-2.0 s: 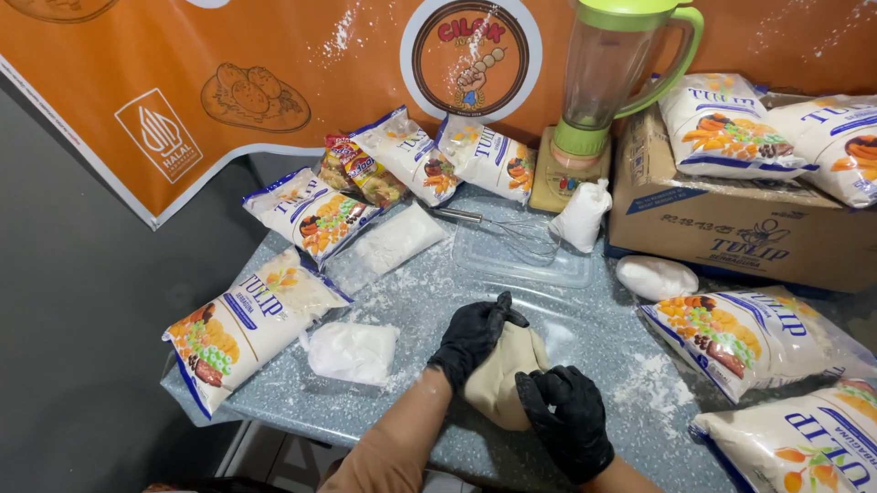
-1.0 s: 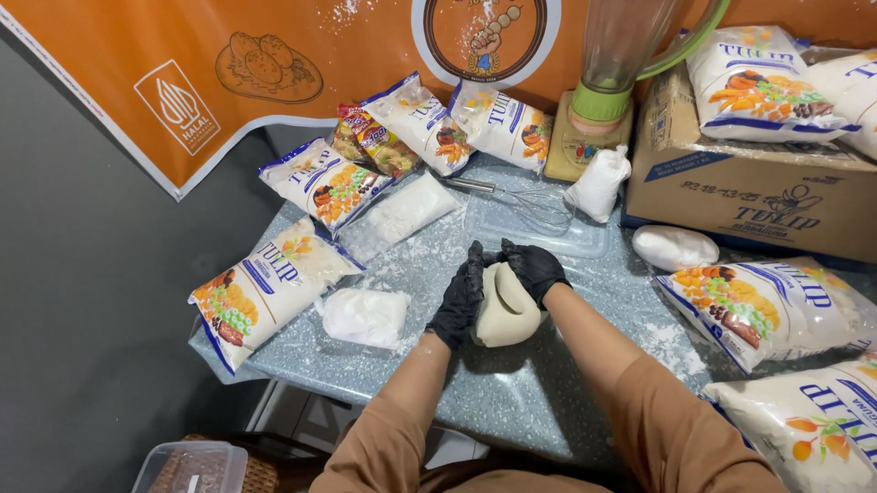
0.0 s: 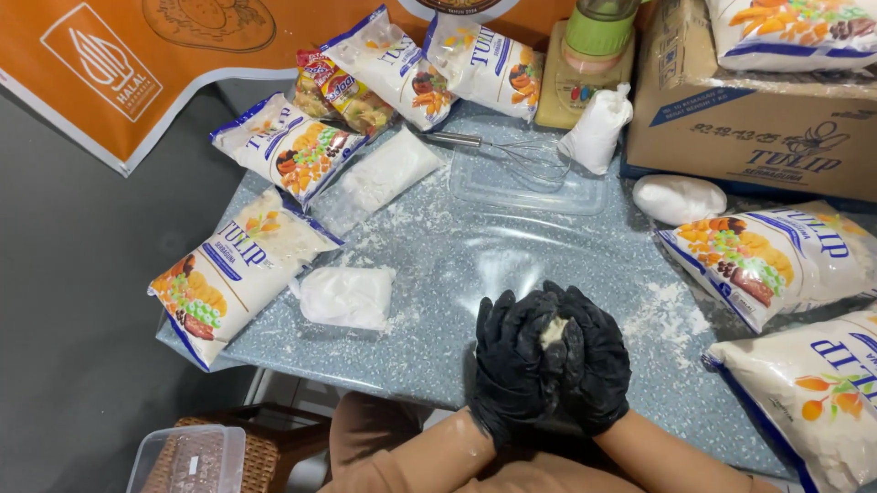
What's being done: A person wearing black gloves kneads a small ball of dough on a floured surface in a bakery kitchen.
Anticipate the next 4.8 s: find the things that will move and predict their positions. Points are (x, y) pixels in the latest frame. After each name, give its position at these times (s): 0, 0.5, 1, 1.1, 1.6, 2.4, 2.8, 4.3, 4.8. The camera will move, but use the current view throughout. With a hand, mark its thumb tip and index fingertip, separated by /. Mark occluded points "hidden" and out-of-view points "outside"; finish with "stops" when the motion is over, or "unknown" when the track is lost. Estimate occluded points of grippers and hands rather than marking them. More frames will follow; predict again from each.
large lump of pale dough: (552, 336) (528, 299) (530, 282) (539, 296) (546, 357) (544, 315) (546, 306) stops
left hand: (557, 345)/(547, 308) (525, 226)/(522, 244) (511, 227)/(511, 237) (521, 272)/(519, 266) (554, 317)/(517, 263) (513, 248)/(502, 268) (510, 240)/(501, 262) (554, 324)/(505, 270) (557, 316)/(517, 273)
right hand: (550, 319)/(549, 284) (526, 233)/(530, 237) (540, 213)/(520, 228) (564, 195)/(527, 216) (528, 308)/(518, 283) (569, 250)/(563, 241) (617, 394)/(611, 385) (553, 282)/(552, 243) (598, 343)/(598, 324)

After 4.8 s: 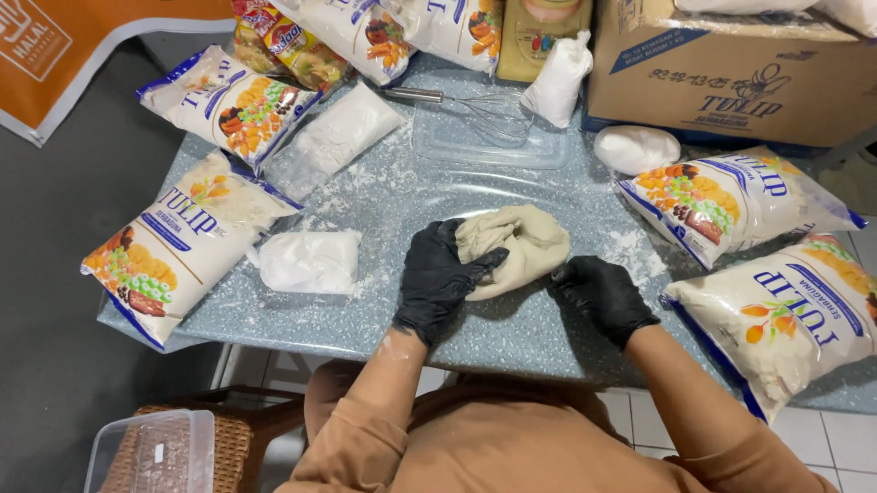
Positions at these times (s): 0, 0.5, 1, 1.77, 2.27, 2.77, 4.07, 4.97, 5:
large lump of pale dough: (513, 249) (504, 247) (518, 249) (484, 244) (495, 251) (471, 251) (499, 242) (514, 251) (511, 250)
left hand: (523, 262)/(483, 224) (507, 270)/(458, 213) (518, 305)/(472, 219) (478, 254)/(469, 217) (501, 292)/(455, 212) (480, 213)/(462, 193) (491, 224)/(489, 226) (493, 282)/(474, 230) (502, 289)/(482, 231)
right hand: (562, 292)/(562, 274) (537, 233)/(540, 199) (557, 201)/(553, 208) (465, 252)/(474, 243) (520, 221)/(518, 199) (462, 200)/(463, 178) (541, 213)/(534, 199) (568, 209)/(557, 195) (567, 213)/(555, 197)

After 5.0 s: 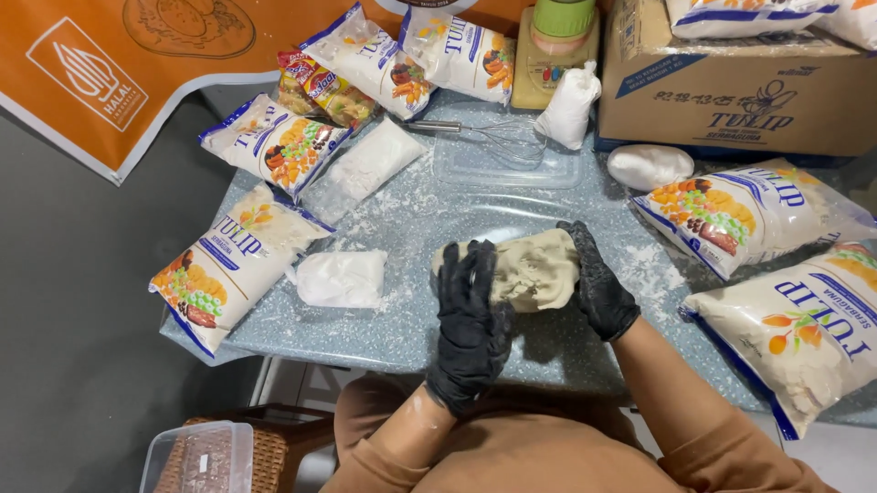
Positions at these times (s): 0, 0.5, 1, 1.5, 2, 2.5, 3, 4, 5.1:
large lump of pale dough: (523, 271) (509, 293) (489, 298) (474, 267) (491, 254) (467, 244) (469, 244) (502, 304) (496, 284)
left hand: (515, 307)/(494, 254) (490, 260)/(492, 233) (475, 236)/(444, 210) (506, 301)/(473, 264) (480, 254)/(468, 222) (429, 197)/(444, 207) (431, 205)/(434, 216) (488, 251)/(475, 236) (470, 228)/(473, 243)
right hand: (576, 235)/(565, 221) (547, 296)/(540, 266) (476, 309)/(473, 247) (470, 255)/(492, 236) (497, 239)/(489, 205) (461, 187)/(469, 196) (489, 175)/(480, 195) (517, 295)/(506, 251) (507, 267)/(515, 249)

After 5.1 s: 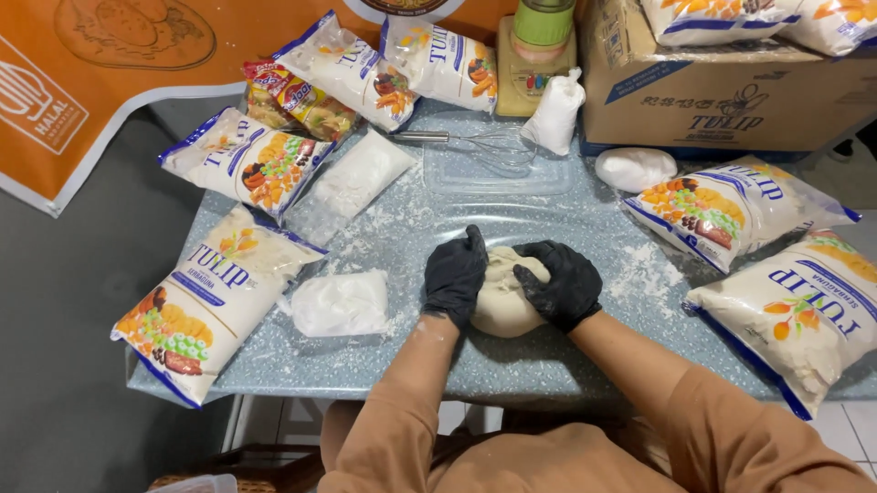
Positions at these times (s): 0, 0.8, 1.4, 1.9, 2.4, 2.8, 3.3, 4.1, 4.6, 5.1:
large lump of pale dough: (506, 292) (518, 276) (528, 281) (537, 272) (540, 264) (536, 261) (509, 258) (473, 225) (505, 226) (548, 296)
left hand: (476, 236)/(476, 251) (577, 285)/(557, 294) (554, 290)/(526, 287) (493, 282)/(474, 254) (536, 301)/(514, 247) (569, 298)/(565, 257) (474, 252)/(457, 233) (438, 156)/(433, 160) (484, 210)/(468, 198) (576, 326)/(564, 304)
right hand: (515, 273)/(521, 254) (508, 239)/(513, 239) (520, 224)/(521, 217) (504, 328)/(497, 283) (546, 284)/(548, 230) (563, 311)/(553, 241) (498, 277)/(499, 214) (461, 200)/(470, 170) (503, 217)/(517, 189) (564, 305)/(546, 277)

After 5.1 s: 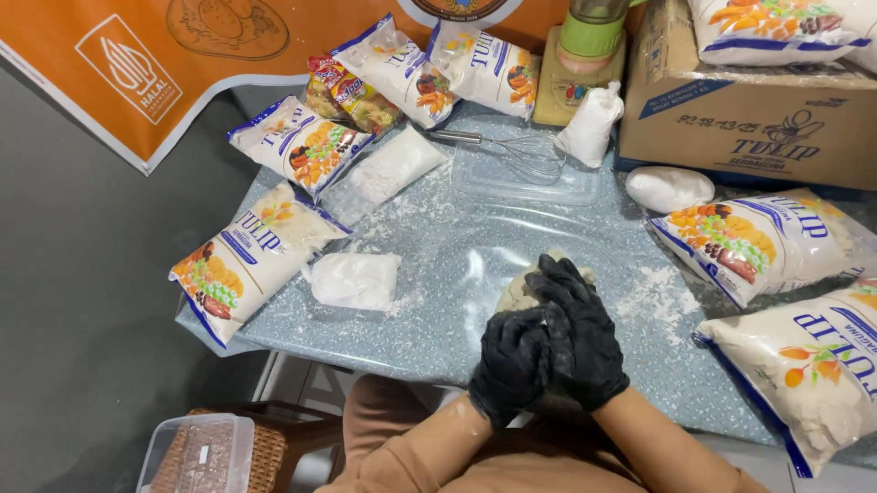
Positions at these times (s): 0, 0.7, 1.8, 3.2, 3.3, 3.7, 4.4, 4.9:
large lump of pale dough: (532, 294) (567, 282) (566, 265) (539, 252) (541, 253) (545, 243) (553, 241) (558, 244)
left hand: (554, 327)/(547, 305) (571, 234)/(557, 240) (565, 239)/(562, 213) (511, 189)/(510, 186) (507, 196)/(501, 189) (524, 228)/(511, 204) (524, 238)/(518, 210) (521, 242)/(513, 211)
right hand: (543, 305)/(532, 276) (573, 227)/(570, 236) (578, 231)/(570, 210) (557, 202)/(555, 205) (542, 217)/(548, 200) (536, 252)/(541, 192) (556, 214)/(556, 190) (578, 215)/(578, 187)

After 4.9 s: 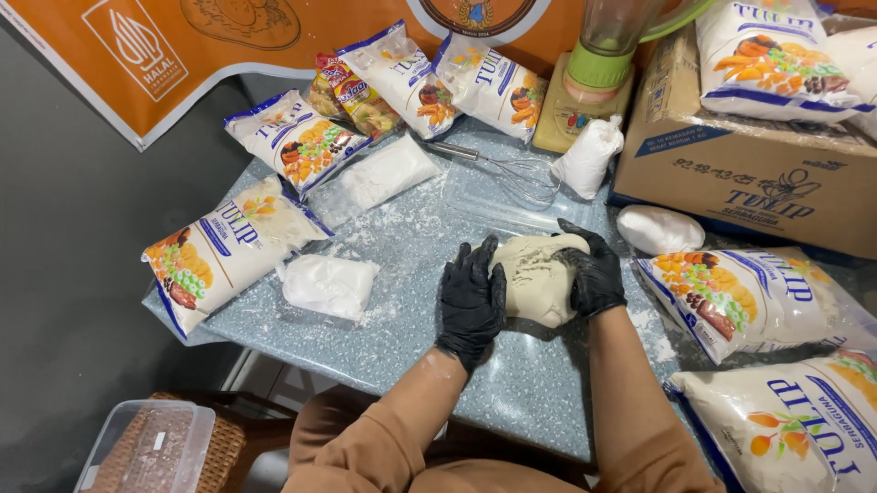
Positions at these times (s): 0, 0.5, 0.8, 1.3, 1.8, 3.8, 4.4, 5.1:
large lump of pale dough: (534, 278) (528, 279) (528, 289) (524, 295) (539, 286) (523, 283) stops
small piece of pale dough: hidden hidden hidden hidden (591, 252) (584, 285) (524, 276) (527, 255)
left hand: (499, 270)/(494, 238) (528, 279)/(510, 235) (515, 264)/(494, 238) (502, 253)/(498, 242) (503, 254)/(499, 241) (502, 249)/(533, 242) (550, 248)/(540, 224) (515, 234)/(519, 212)
right hand: (562, 248)/(566, 220) (514, 266)/(534, 216) (513, 283)/(522, 248) (505, 278)/(515, 252) (579, 235)/(578, 228) (556, 272)/(542, 268) (567, 253)/(562, 235) (521, 260)/(548, 219)

